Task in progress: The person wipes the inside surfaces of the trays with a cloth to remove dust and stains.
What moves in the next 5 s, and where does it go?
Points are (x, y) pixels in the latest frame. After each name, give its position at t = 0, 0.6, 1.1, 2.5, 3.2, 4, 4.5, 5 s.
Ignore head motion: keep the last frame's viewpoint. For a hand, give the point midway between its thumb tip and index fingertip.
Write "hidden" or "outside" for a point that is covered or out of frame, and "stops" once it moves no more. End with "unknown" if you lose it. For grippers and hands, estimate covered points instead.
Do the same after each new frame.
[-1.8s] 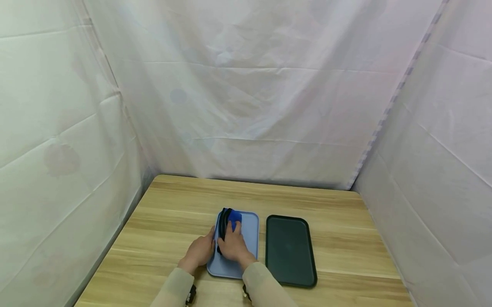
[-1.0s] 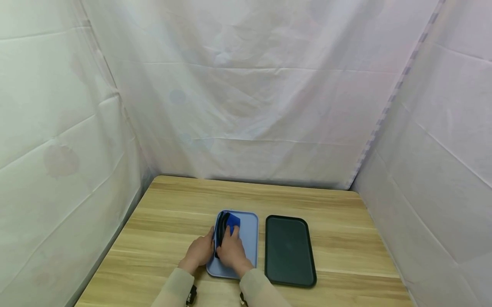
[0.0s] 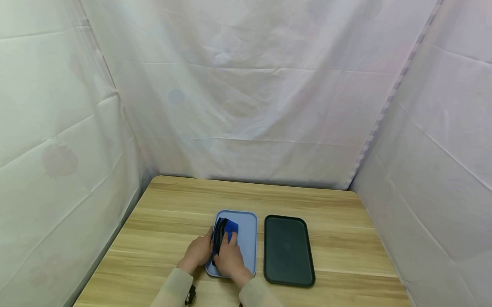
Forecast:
folded blue and black cloth: (224, 235) (224, 238) (224, 238) (226, 239) (231, 240) (238, 241) stops
right hand: (220, 245) (219, 250) (217, 252) (222, 252) (227, 254) (234, 254) (236, 253) (237, 251)

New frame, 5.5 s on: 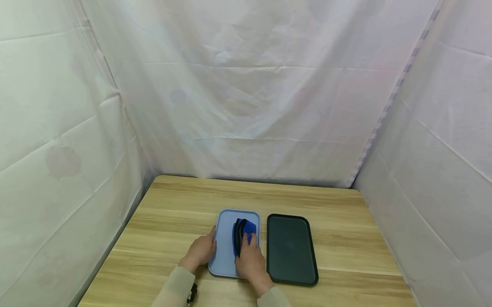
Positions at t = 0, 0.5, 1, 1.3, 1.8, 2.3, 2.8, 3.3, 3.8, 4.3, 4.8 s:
folded blue and black cloth: (244, 235) (244, 232) (245, 228) (245, 227) (245, 226) (245, 226) (243, 226) (239, 225) (236, 226) (233, 225) (231, 225)
right hand: (241, 247) (242, 241) (242, 238) (242, 236) (242, 234) (241, 234) (238, 233) (234, 233) (230, 233) (227, 232) (225, 233)

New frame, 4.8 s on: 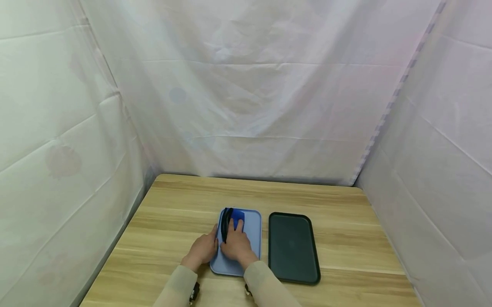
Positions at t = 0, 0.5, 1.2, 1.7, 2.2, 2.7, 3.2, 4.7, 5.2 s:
folded blue and black cloth: (232, 224) (232, 225) (231, 228) (230, 231) (230, 232) (229, 234) (229, 235) stops
right hand: (226, 232) (226, 233) (225, 238) (224, 240) (223, 242) (223, 244) (222, 247) (225, 249) (227, 250)

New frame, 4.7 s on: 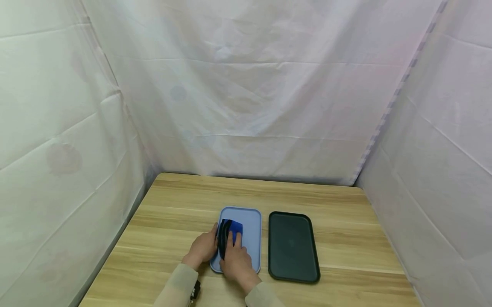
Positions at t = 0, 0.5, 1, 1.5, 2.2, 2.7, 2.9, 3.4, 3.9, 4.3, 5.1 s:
folded blue and black cloth: (230, 235) (232, 236) (236, 236) (240, 236) (242, 236) (242, 236) (242, 235) (243, 233) (244, 229) (244, 227) (246, 223)
right hand: (225, 247) (227, 248) (232, 248) (235, 248) (237, 248) (237, 247) (237, 246) (238, 243) (239, 239) (240, 236) (242, 231)

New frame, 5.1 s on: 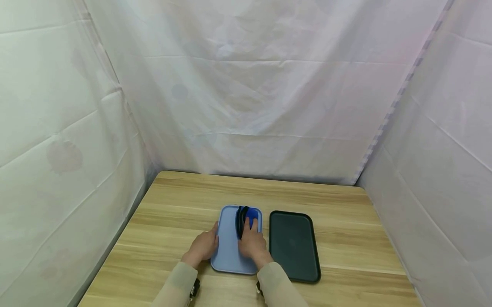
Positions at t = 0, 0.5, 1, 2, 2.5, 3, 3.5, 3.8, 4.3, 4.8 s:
folded blue and black cloth: (247, 223) (247, 222) (247, 222) (253, 219) (270, 220) (286, 223) (296, 225) (294, 226) stops
left hand: (217, 231) (217, 230) (217, 229) (232, 233) (253, 245) (264, 251) (270, 259) stops
right hand: (242, 230) (242, 230) (242, 230) (253, 225) (270, 226) (287, 227) (295, 229) (291, 231) (289, 226) (289, 225)

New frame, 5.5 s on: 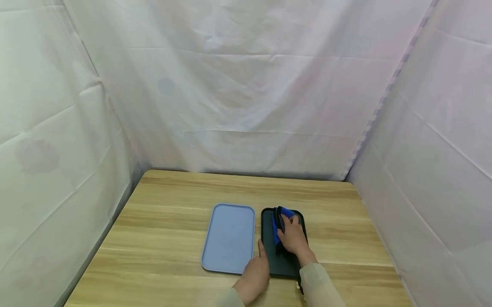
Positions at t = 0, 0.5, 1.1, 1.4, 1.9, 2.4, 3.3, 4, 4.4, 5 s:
folded blue and black cloth: (283, 225) (280, 225) (277, 225) (275, 225) (275, 225) (275, 225) (275, 229) (276, 234) (277, 237) (277, 239)
right hand: (280, 223) (277, 223) (273, 223) (271, 223) (270, 223) (270, 225) (270, 231) (271, 237) (271, 241) (270, 245)

